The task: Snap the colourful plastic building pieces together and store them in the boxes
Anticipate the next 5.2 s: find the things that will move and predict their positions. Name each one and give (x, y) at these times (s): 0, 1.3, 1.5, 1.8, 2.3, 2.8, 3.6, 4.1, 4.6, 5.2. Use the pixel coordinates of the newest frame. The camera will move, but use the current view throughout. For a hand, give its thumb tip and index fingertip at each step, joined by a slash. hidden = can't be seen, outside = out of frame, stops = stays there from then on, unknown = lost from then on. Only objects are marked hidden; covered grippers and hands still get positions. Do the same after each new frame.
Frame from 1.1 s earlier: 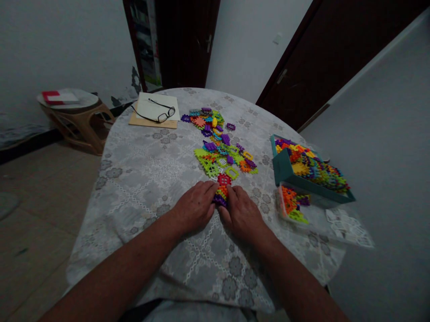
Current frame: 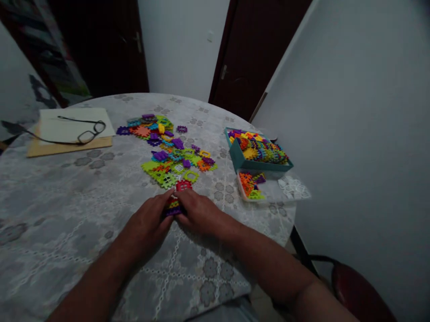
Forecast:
stack of purple, yellow and orange pieces: (173, 206) (260, 183) stops
stack of lime green and red pieces: hidden hidden hidden hidden hidden hidden hidden hidden (177, 178) (176, 200)
left hand: (171, 214)/(174, 191) (172, 213)/(173, 204) (172, 214)/(172, 205) (171, 214)/(172, 205) (172, 214)/(172, 205) (172, 214)/(174, 207) (166, 189)/(171, 177) (166, 192)/(169, 177) (172, 184)/(174, 176) (169, 201)/(169, 203)
right hand: (176, 215)/(170, 199) (269, 190)/(260, 181) (267, 188)/(261, 177) (268, 190)/(263, 174) (270, 189)/(264, 176) (253, 194)/(244, 188) (189, 184)/(188, 176) (190, 181)/(190, 169) (180, 190)/(177, 172) (190, 192)/(189, 190)

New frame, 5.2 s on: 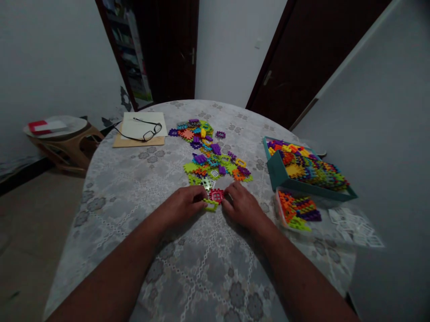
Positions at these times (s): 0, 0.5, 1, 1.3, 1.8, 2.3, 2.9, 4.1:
left hand: (205, 204)/(205, 206) (205, 206)/(205, 206) (202, 204)/(201, 205) (199, 205)/(200, 206) (200, 204)/(202, 205) (203, 206)/(203, 204) (202, 203)/(208, 190) (206, 206)/(205, 206)
right hand: (223, 199)/(223, 196) (221, 202)/(220, 198) (221, 198)/(217, 196) (211, 190)/(209, 176) (211, 191)/(208, 177) (222, 200)/(222, 199) (218, 207)/(218, 205) (223, 200)/(215, 198)

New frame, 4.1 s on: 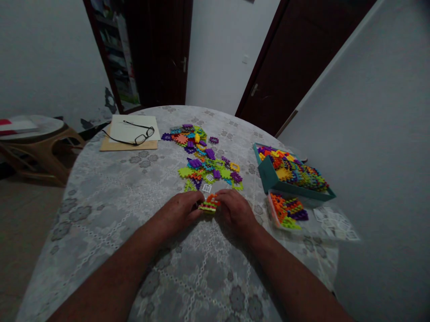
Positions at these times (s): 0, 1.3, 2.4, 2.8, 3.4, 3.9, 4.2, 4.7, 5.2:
purple square piece: (236, 177) (236, 177) (236, 177) (236, 177) (236, 177) (236, 177) (238, 177) (238, 178) (239, 186)
left hand: (203, 211)/(202, 211) (206, 214)/(207, 211) (204, 213)/(212, 203) (204, 213)/(213, 200) (202, 211)/(209, 209) (203, 212)/(210, 207) (206, 212)/(208, 208) (206, 213)/(207, 209) (206, 214)/(207, 211)
right hand: (220, 204)/(212, 202) (231, 200)/(230, 200) (219, 211)/(204, 198) (220, 214)/(209, 192) (208, 215)/(204, 188) (206, 221)/(203, 190) (233, 188)/(232, 178) (236, 190)/(235, 184) (240, 190)/(241, 190)

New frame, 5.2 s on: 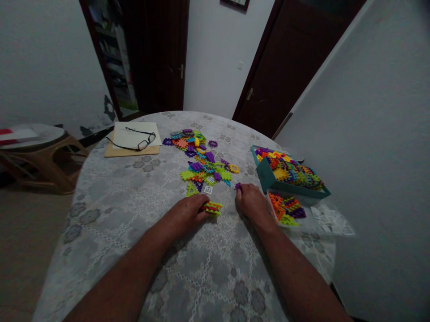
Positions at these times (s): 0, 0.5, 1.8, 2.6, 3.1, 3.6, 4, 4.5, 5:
stack of lime green and red pieces: (212, 208) (213, 207) (213, 206) (279, 164) (272, 163) stops
purple square piece: (239, 187) (215, 199) hidden hidden hidden hidden hidden hidden hidden
left hand: (208, 214)/(209, 211) (208, 214)/(210, 210) (206, 210)/(216, 200) (205, 204)/(209, 194) (204, 205)/(209, 198) (203, 207)/(209, 201) (204, 207)/(209, 202) (203, 209)/(210, 202) (192, 188)/(195, 186)
right hand: (240, 190)/(240, 190) (220, 199)/(217, 203) (208, 215)/(207, 198) (281, 161)/(280, 164) (272, 165)/(277, 167) (272, 165)/(277, 164) (279, 167)/(279, 162) (277, 169)/(278, 167) (280, 168)/(277, 166)

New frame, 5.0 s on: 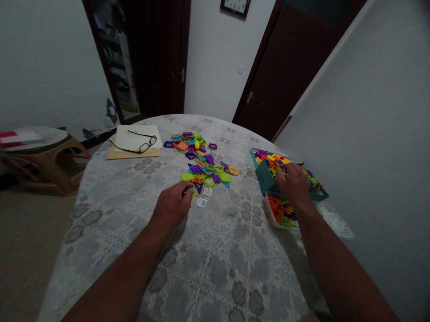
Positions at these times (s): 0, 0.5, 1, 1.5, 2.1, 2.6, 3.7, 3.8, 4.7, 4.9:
lime green square frame: hidden hidden hidden hidden hidden hidden (212, 181) (212, 181) (222, 187) (222, 187)
left hand: (192, 189)/(195, 187) (173, 184)/(178, 178) (191, 198)/(191, 192) (195, 197)/(194, 188) (200, 199)/(201, 197) (199, 198)/(202, 198) (201, 203)/(205, 194) (201, 202)/(204, 198) (201, 204)/(200, 206) (201, 204)/(200, 205)
right hand: (279, 170)/(276, 168) (208, 208)/(205, 202) (205, 207)/(205, 205) (201, 205)/(203, 199) (211, 195)/(206, 192) (210, 194)/(210, 192) (210, 200)/(205, 199) (210, 199)/(205, 199) (227, 182)/(224, 187) (228, 180)/(225, 185)

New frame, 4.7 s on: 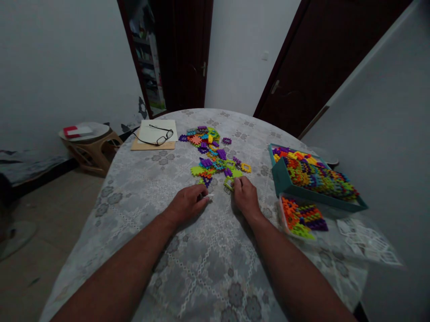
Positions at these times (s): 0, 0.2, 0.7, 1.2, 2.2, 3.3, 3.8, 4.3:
lime green square frame: (230, 183) (231, 183) (225, 184) (217, 191) (220, 187) (215, 189) (214, 186) (215, 191)
left hand: (207, 198)/(206, 200) (207, 198)/(206, 199) (208, 198)/(214, 189) (210, 200)/(211, 202) (209, 190)/(211, 189) (214, 193)/(212, 201) (212, 187)/(210, 196) (214, 190)/(211, 200)
right hand: (236, 179)/(233, 184) (238, 177)/(235, 182) (229, 184)/(227, 179) (221, 188)/(218, 185) (221, 187)/(223, 188) (218, 188)/(221, 198) (214, 196)/(216, 201) (217, 199)/(212, 199)

